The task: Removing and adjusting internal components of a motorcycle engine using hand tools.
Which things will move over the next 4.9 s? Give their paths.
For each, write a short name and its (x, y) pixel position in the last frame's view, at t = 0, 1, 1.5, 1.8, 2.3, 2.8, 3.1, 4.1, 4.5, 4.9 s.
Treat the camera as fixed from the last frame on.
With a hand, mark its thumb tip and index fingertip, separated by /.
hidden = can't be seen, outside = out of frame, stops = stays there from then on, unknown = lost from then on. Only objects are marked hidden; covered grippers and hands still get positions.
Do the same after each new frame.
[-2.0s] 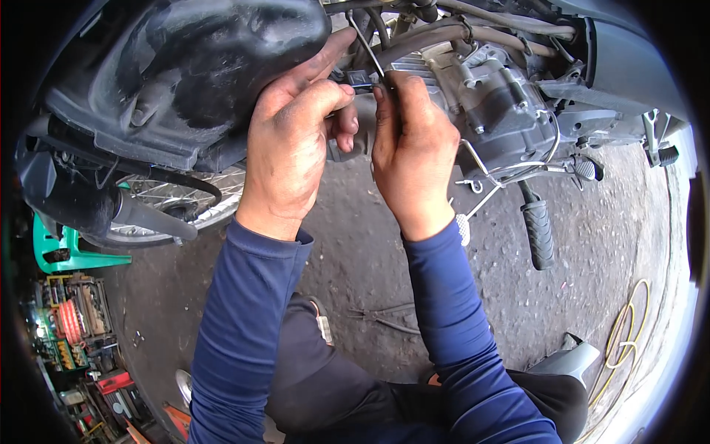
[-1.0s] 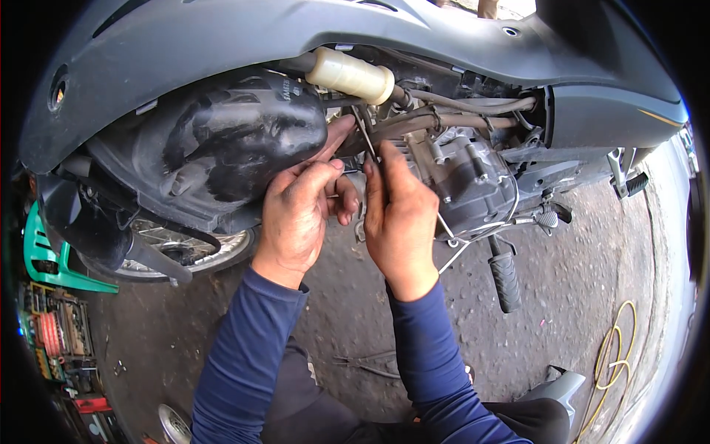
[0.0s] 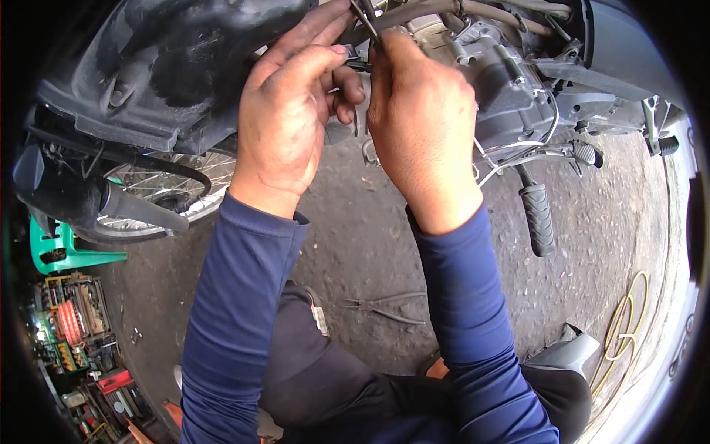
silver combination wrench: (372, 30) (372, 38) (373, 38) (374, 37) (371, 38) (369, 38) (372, 34) (384, 20) (363, 48) (372, 38)
left hand: (332, 44)/(345, 6) (320, 42)/(346, 6) (325, 42)/(347, 9) (330, 55)/(346, 21) (333, 41)/(351, 13) (320, 40)/(336, 9) (321, 35)/(345, 11) (324, 31)/(348, 9) (323, 42)/(329, 7) (331, 42)/(340, 9)
right hand: (377, 62)/(385, 65) (378, 76)/(380, 64) (390, 40)/(398, 41) (384, 71)/(385, 56) (390, 28)/(398, 30) (377, 85)/(375, 54) outside (393, 50)/(403, 56) (385, 92)/(383, 60) (391, 85)/(388, 74)

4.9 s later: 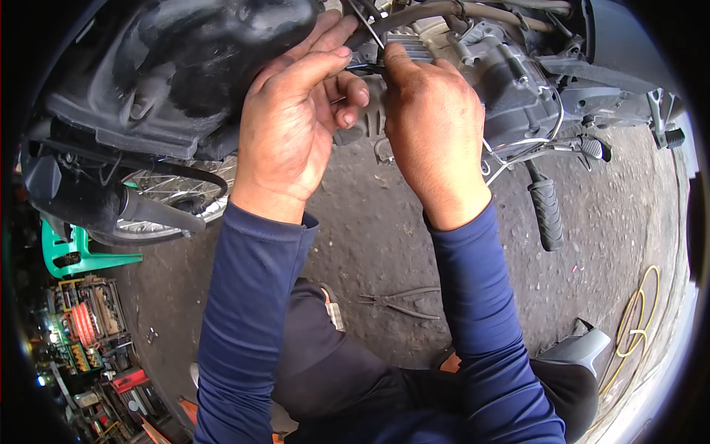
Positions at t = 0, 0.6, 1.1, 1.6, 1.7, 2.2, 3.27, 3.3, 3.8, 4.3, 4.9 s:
silver combination wrench: (378, 41) (381, 34) (384, 35) (389, 30) (382, 37) (375, 37) (379, 48) (379, 46) (375, 39) (397, 34) (461, 48)
left hand: (340, 49)/(346, 14) (323, 46)/(345, 12) (324, 50)/(346, 12) (333, 47)/(350, 6) (329, 50)/(347, 9) (325, 53)/(340, 12) (327, 55)/(342, 12) (326, 55)/(344, 11) (324, 58)/(339, 19) (334, 50)/(362, 13) (413, 89)/(420, 91)
right hand: (399, 87)/(396, 76) (397, 69)/(399, 71) (398, 61)/(400, 53) (401, 50)/(404, 46) (395, 66)/(395, 52) (384, 68)/(387, 51) (381, 77)/(388, 69) (382, 78)/(389, 68) (380, 68)/(389, 67) (384, 52)/(397, 69) (450, 57)/(431, 66)

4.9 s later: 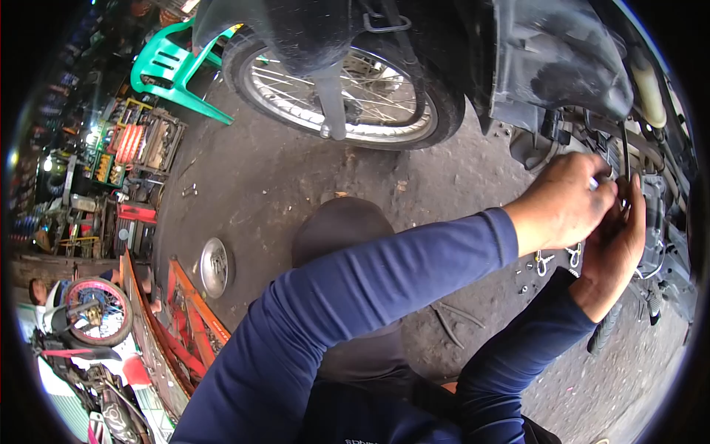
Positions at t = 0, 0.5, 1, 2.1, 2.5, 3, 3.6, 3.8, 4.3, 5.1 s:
silver combination wrench: (627, 166) (633, 152) (636, 145) (633, 127) (570, 257) (494, 336) (482, 306) stops
small black rubber ring: hidden hidden hidden hidden hidden hidden hidden (427, 245) (471, 225) hidden
left hand: (611, 186)/(607, 187) (627, 178)/(630, 197) (637, 169)/(637, 197) (654, 175)/(647, 186) (453, 318)/(451, 304) (412, 228)/(423, 224) (416, 235)/(425, 233) (425, 248)/(432, 246) (471, 232)/(472, 227) (459, 354)/(464, 355)
right hand: (631, 180)/(618, 175) (623, 176)/(623, 170) (620, 177)/(635, 156) (632, 173)/(642, 145) (645, 213)/(642, 217) (528, 369)/(548, 351) outside (525, 418)/(536, 415) (585, 335)/(607, 328) (582, 321)/(599, 335)

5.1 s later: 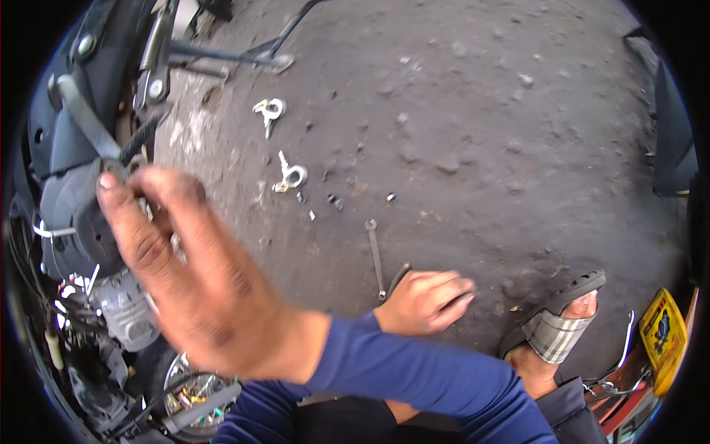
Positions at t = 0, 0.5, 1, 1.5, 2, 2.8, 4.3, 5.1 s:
left hand: (465, 295)/(468, 285) (372, 343)/(373, 332) (321, 385)/(325, 374) (360, 428)/(366, 412) outside outside outside outside
right hand: (154, 248)/(119, 185) (114, 106)/(157, 92) (193, 53)/(212, 37) (182, 57)/(222, 36) (245, 21)/(266, 20) (252, 43)/(273, 41) outside outside

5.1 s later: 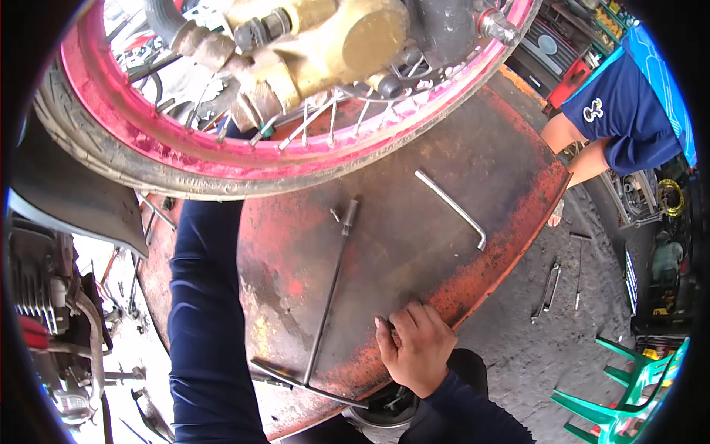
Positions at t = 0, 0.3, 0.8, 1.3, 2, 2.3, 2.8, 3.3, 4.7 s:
black-handled screwdriver: hidden hidden (213, 374) outside (298, 435) outside (173, 438) outside outside
left hand: (259, 97)/(256, 90) (216, 143)/(209, 141) (228, 429)/(228, 425) outside outside outside outside outside outside
right hand: (380, 321)/(395, 324) (381, 314)/(396, 321) (387, 287)/(402, 279) (399, 402)/(402, 398) (295, 438)/(305, 432) outside (180, 440)/(177, 436) outside outside

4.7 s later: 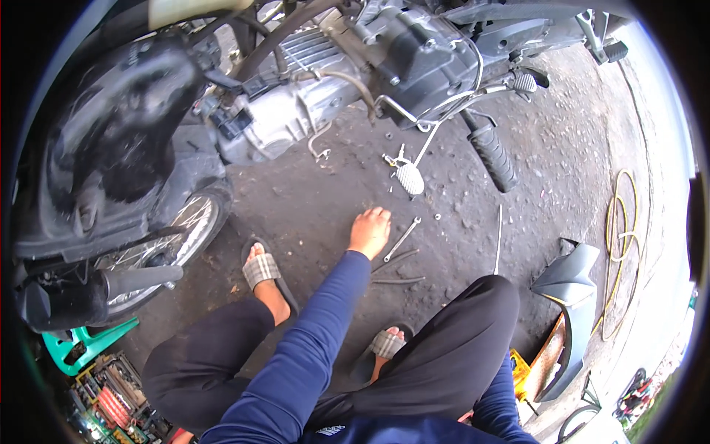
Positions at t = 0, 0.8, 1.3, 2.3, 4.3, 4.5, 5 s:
black-handled screwdriver: (497, 261) (482, 244) (480, 227) hidden hidden (296, 56) (300, 57)
small black rubber ring: hidden hidden hidden (299, 214) hidden (267, 154) (242, 149)
left hand: (386, 222)/(384, 216) (421, 255)/(416, 250) (400, 309)/(403, 304) (304, 220)/(304, 214) (253, 153)/(249, 147) (260, 158)/(256, 149) (240, 163)/(242, 150)
right hand: (505, 280)/(505, 282) (461, 272)/(487, 248) (437, 252)/(456, 219) (282, 73)/(290, 47) (289, 63)/(308, 56) (298, 65)/(315, 46) (323, 68)/(337, 61)

